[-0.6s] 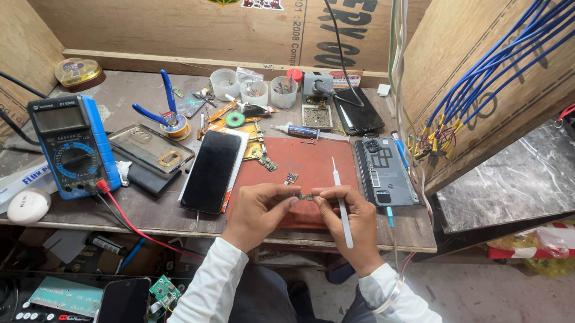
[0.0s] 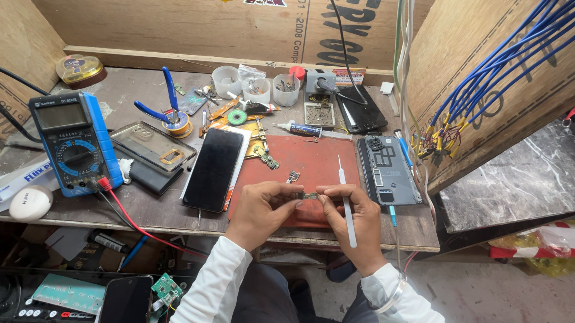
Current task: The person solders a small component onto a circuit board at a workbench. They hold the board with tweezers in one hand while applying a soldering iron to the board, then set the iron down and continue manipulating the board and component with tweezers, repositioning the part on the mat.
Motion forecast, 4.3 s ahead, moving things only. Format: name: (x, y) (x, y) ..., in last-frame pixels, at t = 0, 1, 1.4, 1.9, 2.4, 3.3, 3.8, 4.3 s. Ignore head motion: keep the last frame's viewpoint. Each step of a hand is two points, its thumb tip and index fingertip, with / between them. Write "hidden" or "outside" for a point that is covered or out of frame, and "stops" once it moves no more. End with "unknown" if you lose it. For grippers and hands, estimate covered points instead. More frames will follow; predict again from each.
silver metal tweezers: (347, 203) (344, 205) (341, 206) (334, 211) (334, 207) (354, 222) (343, 221) (344, 223)
right hand: (323, 198)/(326, 195) (320, 199)/(324, 198) (317, 200)/(321, 201) (309, 209)/(315, 206) (311, 207)/(316, 204) (330, 212)/(329, 200) (322, 214)/(323, 206) (322, 214)/(323, 206)

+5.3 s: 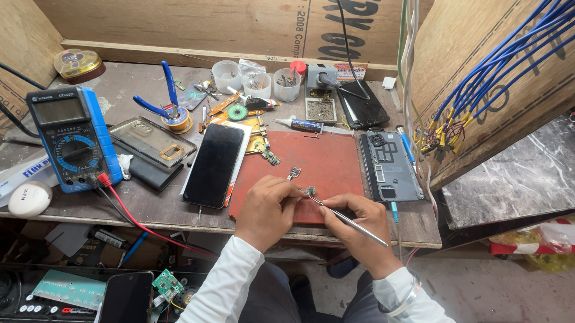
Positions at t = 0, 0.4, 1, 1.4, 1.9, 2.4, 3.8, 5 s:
silver metal tweezers: (347, 220) (347, 220) (348, 220) (358, 217) (353, 217) (351, 217) (351, 215) (346, 223)
small narrow circuit board: (308, 192) (308, 191) (308, 188) (308, 188) (308, 192) (308, 193) (284, 176) hidden
left hand: (297, 196)/(298, 196) (296, 196)/(298, 195) (299, 196)/(301, 194) (298, 192)/(301, 187) (299, 190)/(300, 188) (299, 191)/(299, 189) (280, 185)/(281, 180) (302, 194)/(300, 190)
right hand: (323, 211)/(325, 204) (323, 211)/(325, 204) (325, 209)/(328, 203) (332, 202)/(334, 198) (327, 205)/(330, 199) (325, 203)/(327, 199) (330, 200)/(332, 193) (321, 206)/(326, 201)

